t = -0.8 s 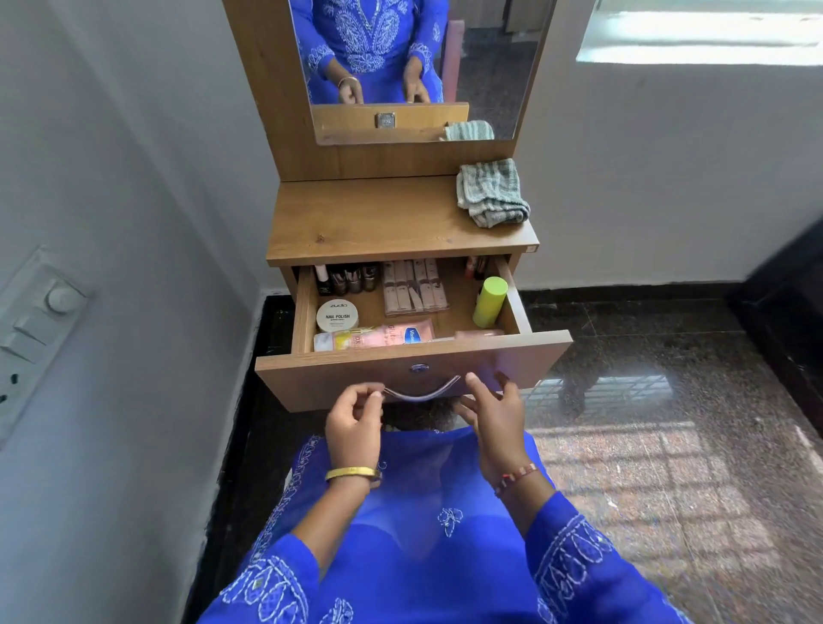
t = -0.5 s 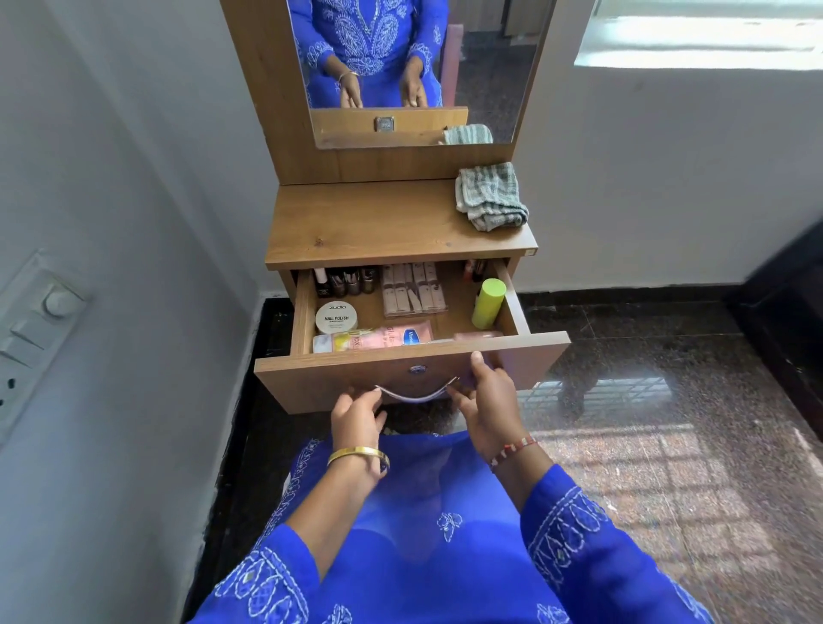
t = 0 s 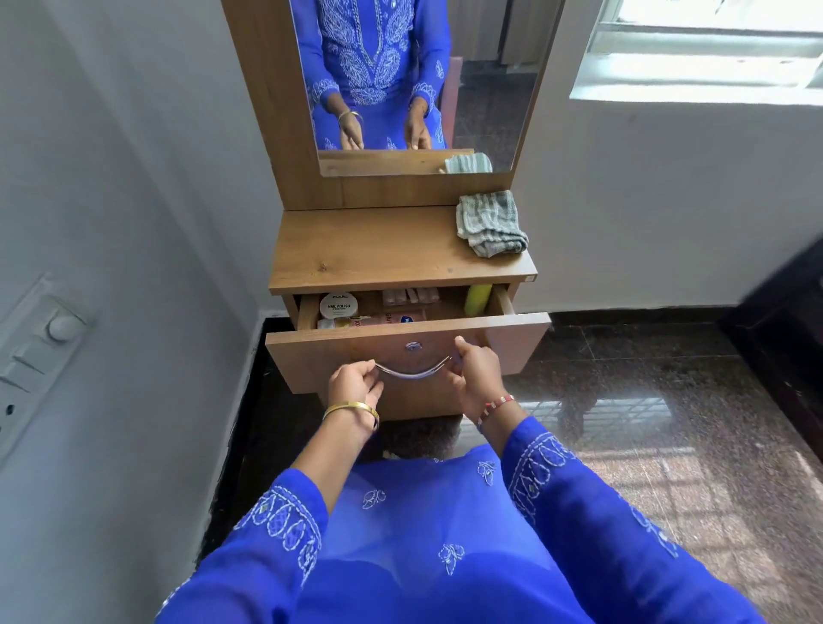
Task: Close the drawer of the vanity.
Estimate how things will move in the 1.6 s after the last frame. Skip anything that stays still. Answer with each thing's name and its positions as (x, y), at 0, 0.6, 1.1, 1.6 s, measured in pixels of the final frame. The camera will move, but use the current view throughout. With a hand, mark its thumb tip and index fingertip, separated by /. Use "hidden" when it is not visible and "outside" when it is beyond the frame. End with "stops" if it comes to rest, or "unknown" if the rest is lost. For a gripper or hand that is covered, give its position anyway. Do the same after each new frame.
wooden drawer with curved metal handle: (409, 350) (405, 312) stops
left hand: (374, 369)/(373, 360) (369, 326)/(367, 315) (362, 322)/(363, 313) (355, 297)/(362, 279)
right hand: (455, 341)/(456, 337) (438, 314)/(442, 303) (438, 305)/(441, 290) (434, 282)/(431, 283)

